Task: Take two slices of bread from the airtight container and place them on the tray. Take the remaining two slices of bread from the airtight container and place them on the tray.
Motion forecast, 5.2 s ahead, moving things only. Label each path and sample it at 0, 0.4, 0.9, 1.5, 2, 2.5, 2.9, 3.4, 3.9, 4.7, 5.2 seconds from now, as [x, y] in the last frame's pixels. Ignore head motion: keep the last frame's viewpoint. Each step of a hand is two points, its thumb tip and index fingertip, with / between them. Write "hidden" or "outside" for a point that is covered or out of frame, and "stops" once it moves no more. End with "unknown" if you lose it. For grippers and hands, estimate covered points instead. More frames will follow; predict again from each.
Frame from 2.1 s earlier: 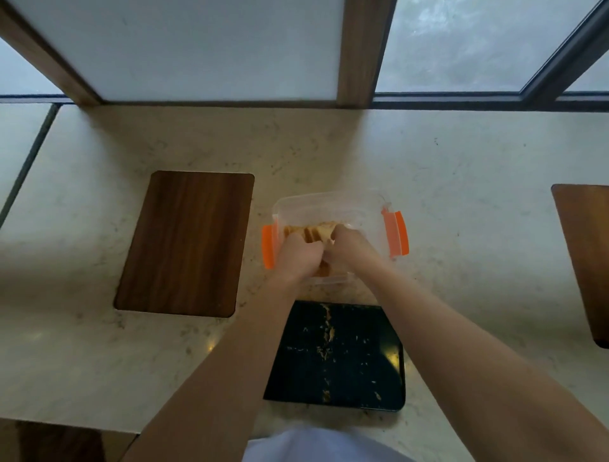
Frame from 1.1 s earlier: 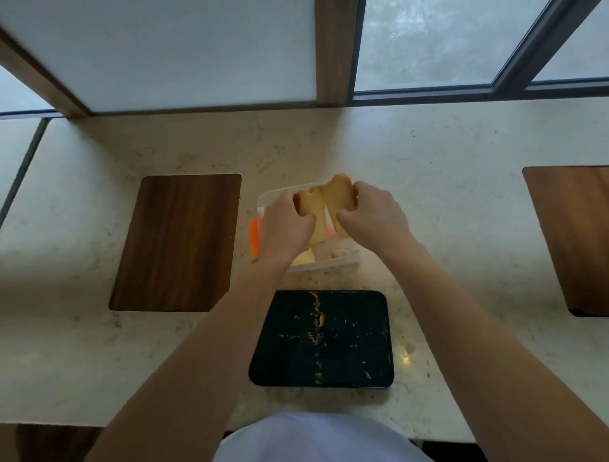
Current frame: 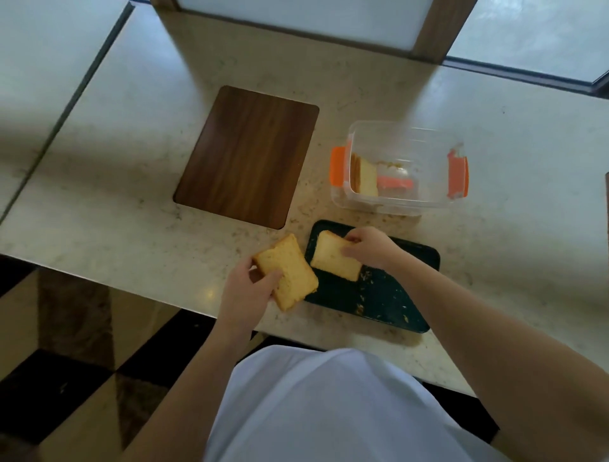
pale bread slice: [337, 255] [335, 249] [333, 242] [344, 241] stops
pale bread slice: [285, 272] [288, 265] [293, 265] [324, 266] [335, 275] [329, 283] [332, 286] [332, 286] [328, 286] [330, 297] [330, 297]
left hand: [279, 268]/[273, 256] [283, 260]/[275, 248] [288, 261]/[280, 246] [318, 261]/[306, 238] [328, 278]/[315, 264] [325, 285]/[310, 263] [323, 287]/[326, 264] [325, 288]/[324, 268] [339, 297]/[324, 256] [408, 149]/[402, 155] [390, 149]/[383, 165]
right hand: [341, 248]/[341, 241] [337, 265]/[354, 231] [341, 265]/[350, 233] [349, 290]/[346, 287] [354, 283]/[360, 265] [341, 294]/[350, 280] [349, 288]/[348, 270] [350, 289]/[348, 272] [338, 293]/[346, 261] [390, 169]/[387, 164] [374, 172]/[371, 176]

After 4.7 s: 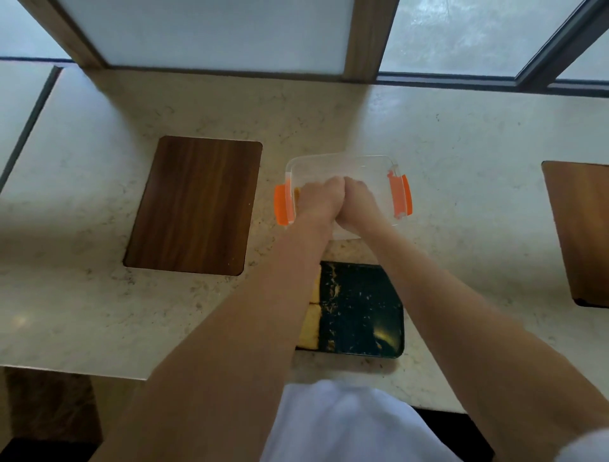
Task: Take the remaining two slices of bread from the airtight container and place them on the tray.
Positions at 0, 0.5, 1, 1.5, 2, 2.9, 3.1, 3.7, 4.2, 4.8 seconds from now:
brown bread heel slice: hidden hidden [333, 185] [344, 207] [340, 199] [379, 317] [378, 302] [368, 292] [374, 289] [376, 285]
pale bread slice: hidden hidden hidden [305, 195] [321, 178] [298, 319] [300, 318] [311, 311] [311, 311] [323, 318]
left hand: [340, 183]/[339, 187] [327, 182]/[326, 197] [327, 188]/[324, 197] [332, 206]/[336, 209] [327, 192]/[324, 194] [294, 318]/[294, 303] [295, 316]/[292, 300] [305, 307]/[307, 299] [303, 308]/[311, 302] [321, 315]/[325, 306]
right hand: [334, 199]/[331, 194] [319, 204]/[318, 208] [327, 189]/[329, 208] [343, 201]/[338, 210] [338, 189]/[336, 197] [382, 310]/[386, 307] [388, 288]/[393, 290] [368, 315]/[378, 283] [386, 307]/[379, 283] [360, 314]/[364, 288]

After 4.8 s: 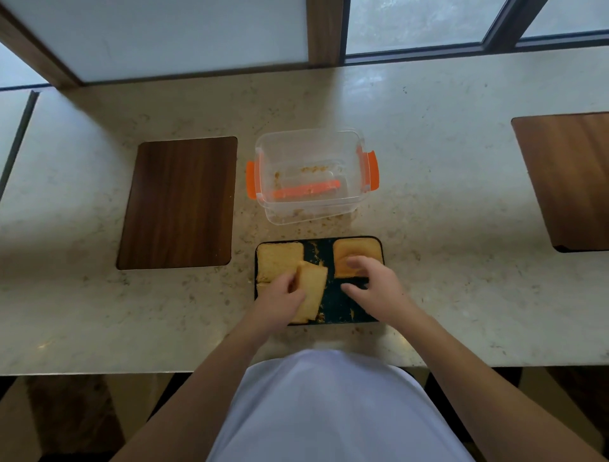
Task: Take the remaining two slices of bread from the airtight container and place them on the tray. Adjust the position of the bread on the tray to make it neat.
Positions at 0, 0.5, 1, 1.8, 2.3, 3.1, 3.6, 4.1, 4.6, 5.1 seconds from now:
pale bread slice: [279, 260] [279, 260] [279, 260] [279, 260] [279, 260] [277, 262] [287, 260] [291, 261] stops
pale bread slice: [265, 292] [265, 292] [265, 292] [265, 292] [265, 292] [265, 292] [265, 292] [279, 301] stops
pale bread slice: [306, 291] [364, 282] [362, 297] stops
left hand: [304, 288]/[308, 280] [338, 284]/[328, 271] [340, 291]/[339, 289] [334, 291]/[332, 288] [321, 285]/[320, 280] [260, 270]/[258, 261] [272, 269]/[268, 259] [261, 279]/[259, 266] [271, 296]/[268, 286] [279, 271]/[272, 263]
right hand: [342, 283]/[344, 259] [374, 276]/[374, 271] [367, 296]/[370, 292] [375, 298]/[376, 284] [368, 296]/[367, 285] [295, 277]/[303, 262] [306, 276]/[312, 262] [313, 281]/[319, 268] [312, 299]/[319, 288] [306, 279]/[319, 261]

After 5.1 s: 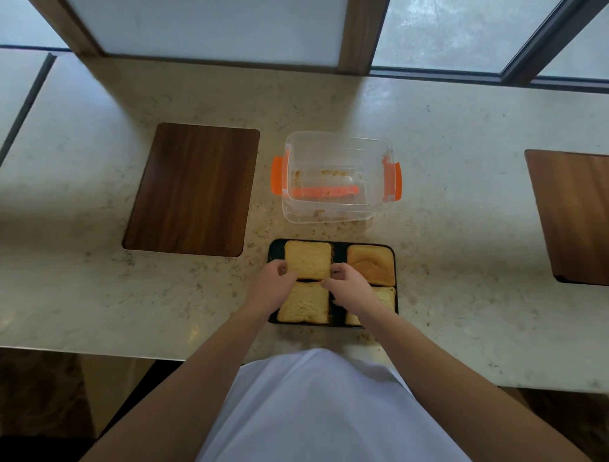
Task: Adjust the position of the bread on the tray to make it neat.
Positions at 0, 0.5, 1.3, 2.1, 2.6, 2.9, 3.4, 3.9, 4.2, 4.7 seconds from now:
pale bread slice: [380, 302] [380, 302] [380, 302] [380, 302] [380, 302] [380, 302] [375, 306] [358, 306] stops
left hand: [294, 269]/[286, 260] [292, 267]/[287, 259] [288, 267]/[284, 261] [367, 270]/[359, 257] [358, 268]/[346, 253] [350, 269]/[340, 254] [357, 297]/[349, 286] [344, 293]/[340, 288] [340, 283]/[339, 282] [352, 269]/[348, 264]
right hand: [320, 280]/[333, 264] [321, 283]/[330, 266] [311, 279]/[320, 263] [379, 279]/[389, 261] [369, 276]/[375, 264] [380, 284]/[386, 269] [383, 306]/[388, 291] [368, 301]/[374, 288] [376, 296]/[381, 285] [372, 286]/[377, 272]

